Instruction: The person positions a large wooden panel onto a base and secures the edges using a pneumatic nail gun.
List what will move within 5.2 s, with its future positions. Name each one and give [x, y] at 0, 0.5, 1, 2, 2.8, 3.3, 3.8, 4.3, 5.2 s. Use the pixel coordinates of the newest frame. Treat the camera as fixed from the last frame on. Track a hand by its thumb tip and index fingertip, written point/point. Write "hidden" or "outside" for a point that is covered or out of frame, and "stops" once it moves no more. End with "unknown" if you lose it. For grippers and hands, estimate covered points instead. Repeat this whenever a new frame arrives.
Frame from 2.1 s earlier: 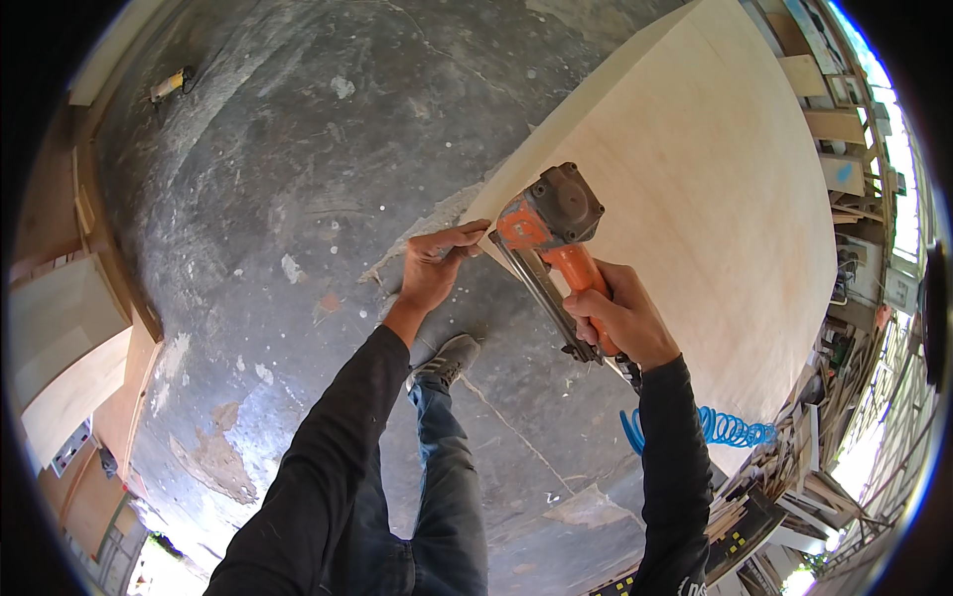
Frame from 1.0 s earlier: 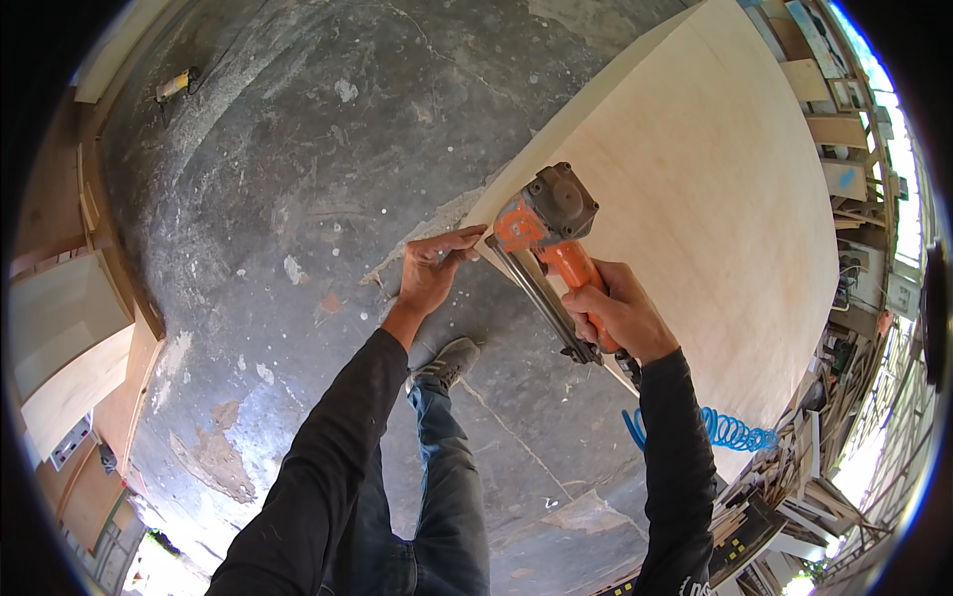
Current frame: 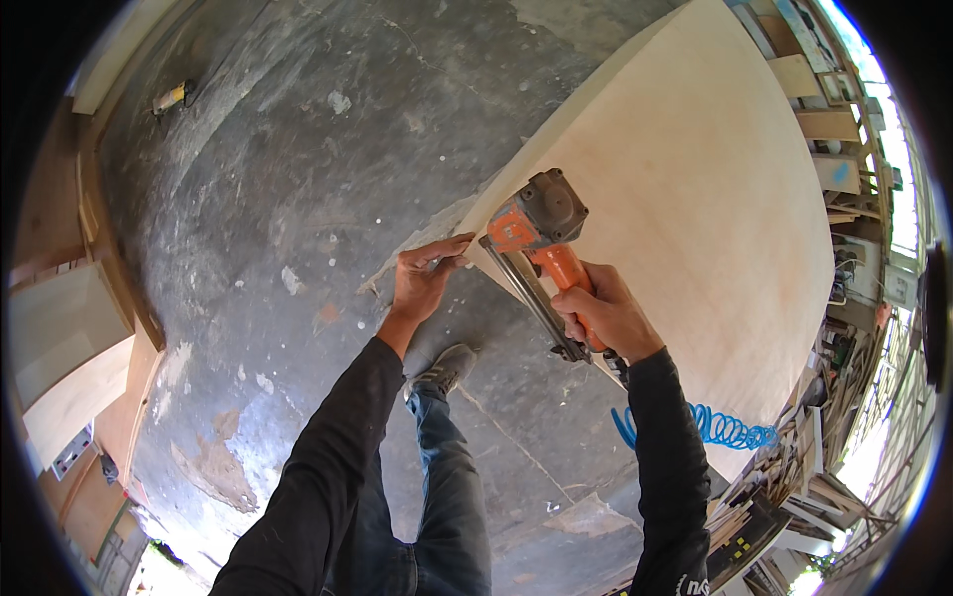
orange pneumatic nail gun: [545, 253] [529, 447] [516, 522] [729, 476] [677, 500] [653, 580] [657, 553] [673, 562] [770, 555]
blue coiled air hose: [713, 426] [720, 488] [689, 523] [752, 562] [748, 566] [704, 584] [713, 545] [715, 521] [758, 535]
left hand: [461, 257]/[469, 240] [459, 254]/[460, 232] [453, 201]/[459, 187] [299, 397]/[297, 396] [258, 167]/[267, 164] [434, 258]/[438, 257] [503, 339]/[501, 340] [652, 432]/[647, 425] [685, 469]/[679, 467]
right hand: [557, 296]/[548, 292] [529, 482]/[543, 446] [497, 534]/[501, 516] [704, 509]/[731, 479] [650, 534]/[703, 502] outside/[663, 585] [636, 573]/[665, 559] [660, 573]/[678, 560] [764, 560]/[767, 554]

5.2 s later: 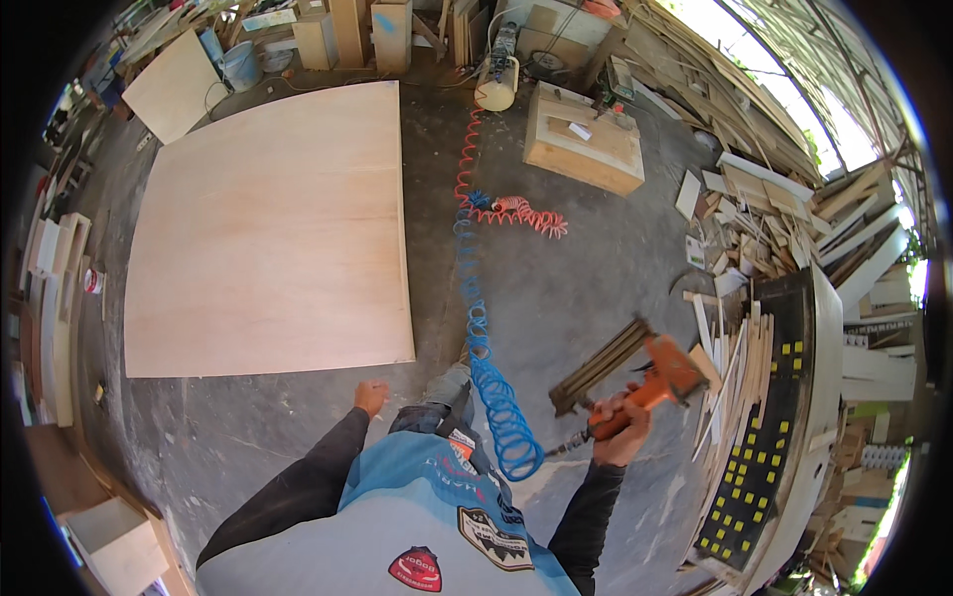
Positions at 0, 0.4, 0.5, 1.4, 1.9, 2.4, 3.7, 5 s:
orange pneumatic nail gun: [643, 384] [763, 227] [760, 198] outside outside outside [255, 20] [216, 71]
blue coiled air hose: [491, 387] [552, 279] [568, 260] [530, 150] [480, 91] [420, 57] [292, 24] [241, 75]
left hand: [388, 388]/[390, 390] [481, 222]/[492, 239] [500, 186]/[515, 199] [411, 179]/[416, 184] [424, 143]/[425, 149] [430, 162]/[436, 166] [328, 88]/[332, 94] [314, 61]/[321, 65]
right hand: [632, 404]/[630, 389] [767, 242]/[761, 236] [765, 208]/[761, 208] outside outside outside [255, 35]/[259, 36] [237, 92]/[234, 93]

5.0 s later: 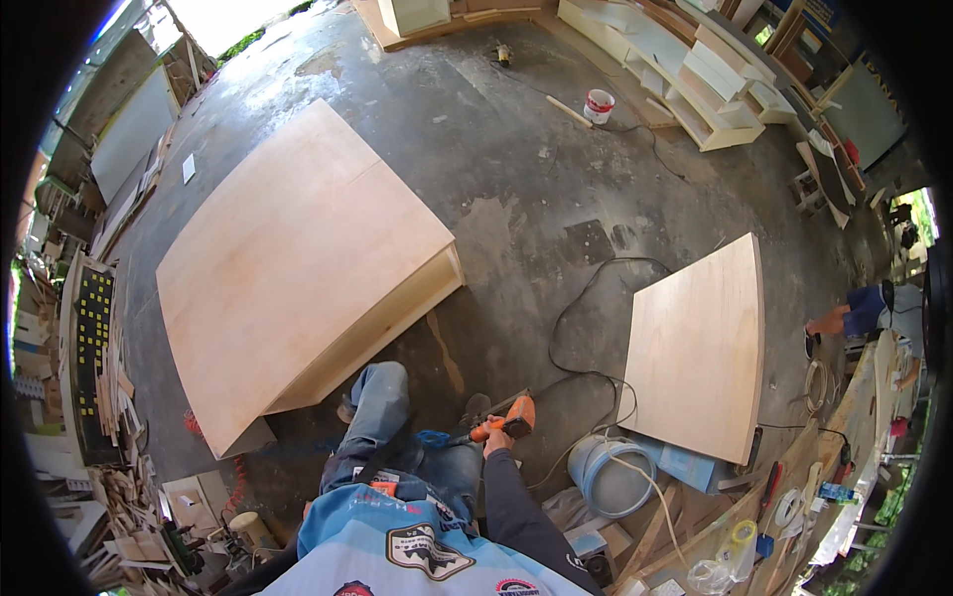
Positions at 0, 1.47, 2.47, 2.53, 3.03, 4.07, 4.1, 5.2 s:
orange pneumatic nail gun: [502, 423] [477, 318] [445, 330] stops
large plywood panel: [290, 268] [290, 268] [300, 285] [295, 310] [312, 256] [340, 250] stops
blue coiled air hose: [432, 440] [370, 385] [339, 415] [351, 384] stops
left hand: [336, 496]/[335, 496] [349, 341]/[333, 346] [346, 306]/[325, 312] [332, 341]/[316, 347] [247, 422]/[247, 418] [232, 425]/[235, 423] [232, 424]/[235, 422] [232, 431]/[232, 430]
right hand: [483, 423]/[493, 420] [475, 321]/[490, 324] [453, 292]/[456, 292] [442, 307]/[443, 309] [481, 237]/[477, 229] [485, 248]/[458, 236] [485, 248]/[458, 236] [462, 226]/[460, 233]

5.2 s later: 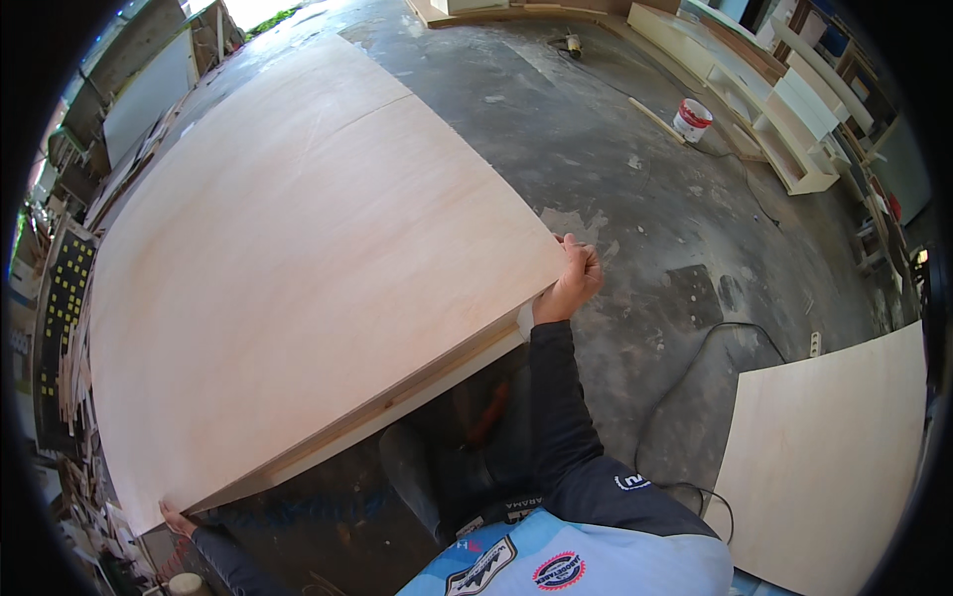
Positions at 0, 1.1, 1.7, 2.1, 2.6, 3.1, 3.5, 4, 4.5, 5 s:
orange pneumatic nail gun: [488, 414] [488, 414] [488, 414] [488, 414] [488, 414] [494, 414] [490, 416] [494, 436] [557, 452] [591, 435]
large plywood panel: [305, 261] [332, 246] [317, 276] [269, 285] [255, 305] [350, 277] [437, 252] [453, 143] [386, 88] [362, 102]
blue coiled air hose: [305, 514] [305, 514] [305, 514] [305, 514] [305, 514] [339, 504] [359, 498] [340, 503] [422, 508] [469, 544]
left hand: [161, 497]/[162, 491] [537, 285]/[549, 248] [558, 281]/[561, 251] [562, 285]/[561, 262] [564, 281]/[566, 259] [549, 283]/[559, 253] [547, 285]/[560, 257] [539, 311]/[552, 278] [534, 330]/[541, 296] [538, 333]/[540, 303]
right hand: [571, 240]/[563, 256] [545, 260]/[543, 263] [557, 261]/[550, 257] [599, 255]/[561, 252] [597, 248]/[560, 246] [526, 381]/[517, 381] [476, 438]/[480, 445] [467, 441]/[476, 448] [529, 457]/[529, 459] [562, 455]/[564, 456]

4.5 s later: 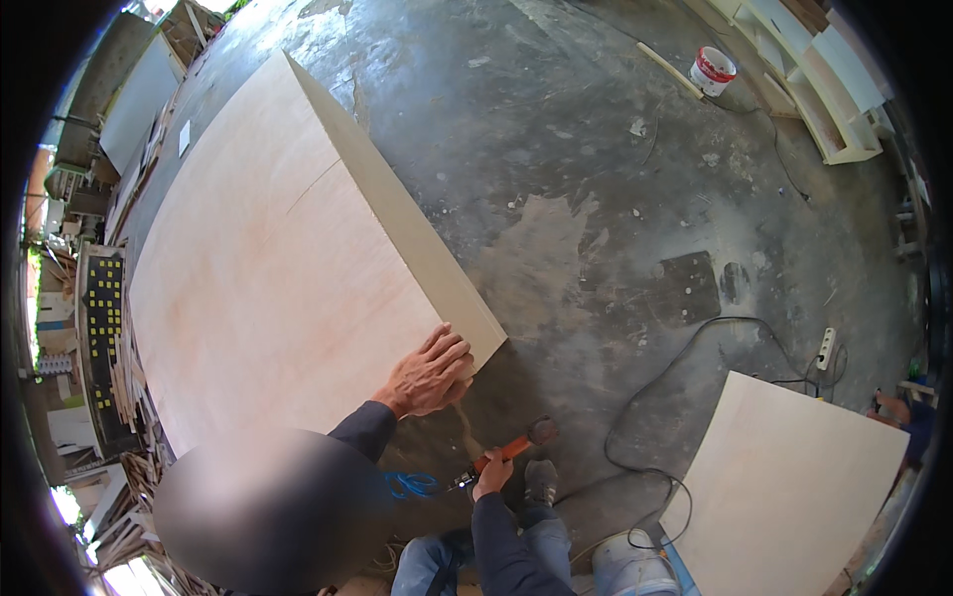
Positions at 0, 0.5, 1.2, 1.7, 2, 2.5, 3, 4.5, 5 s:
orange pneumatic nail gun: [517, 446] [538, 443] [524, 407] [523, 426] [524, 428] [531, 417] [518, 368] [520, 354] [520, 353]
large plywood panel: [276, 268] [273, 281] [259, 267] [262, 269] [261, 268] [260, 271] [264, 273] [266, 284] [265, 291]
blue coiled air hose: [410, 484] [437, 519] [435, 507] [436, 514] [437, 519] [434, 508] [440, 481] [451, 461] [455, 455]
left hand: [464, 387]/[469, 361] [469, 388]/[470, 364] [473, 389]/[477, 368] [477, 388]/[481, 367] [478, 387]/[482, 368] stops
right hand: [492, 449]/[495, 448] [511, 457]/[514, 456] [503, 423]/[508, 425] [498, 441]/[504, 443] [500, 445]/[506, 449] [511, 431]/[517, 439] [506, 370]/[504, 392] [498, 363]/[500, 367] [500, 361]/[504, 367]

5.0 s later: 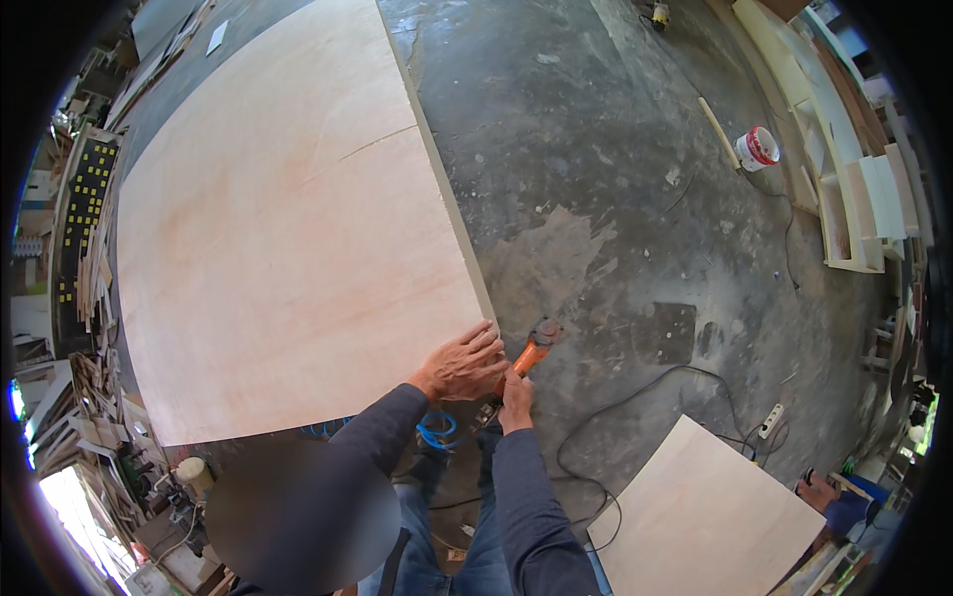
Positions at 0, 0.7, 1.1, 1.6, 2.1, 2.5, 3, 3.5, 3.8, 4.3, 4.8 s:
orange pneumatic nail gun: [529, 356] [522, 401] [545, 359] [529, 386] [534, 406] [531, 409] [529, 410] [527, 389] [540, 376] [535, 375] [548, 372]
large plywood panel: [295, 231] [300, 257] [339, 334] [359, 360] [362, 368] [365, 369] [384, 384] [338, 366] [282, 333] [273, 338] [328, 328]
blue coiled air hose: [433, 431] [424, 477] [448, 428] [450, 454] [459, 480] [460, 483] [459, 483] [435, 456] [341, 442] [340, 439] [425, 435]
left hand: [491, 384]/[499, 362] [495, 371]/[498, 345] [490, 348]/[489, 310] [476, 325]/[453, 274] [480, 329]/[455, 275] [482, 332]/[453, 274] [486, 341]/[490, 304] [499, 342]/[504, 322] [521, 321]/[528, 310] [517, 331]/[519, 320] [487, 356]/[493, 335]
right hand: [505, 357]/[504, 362] [497, 406]/[499, 414] [519, 368]/[519, 370] [500, 399]/[503, 397] [503, 421]/[507, 419] [500, 425]/[504, 421] [499, 428]/[501, 423] [507, 398]/[511, 398] [524, 376]/[528, 377] stops

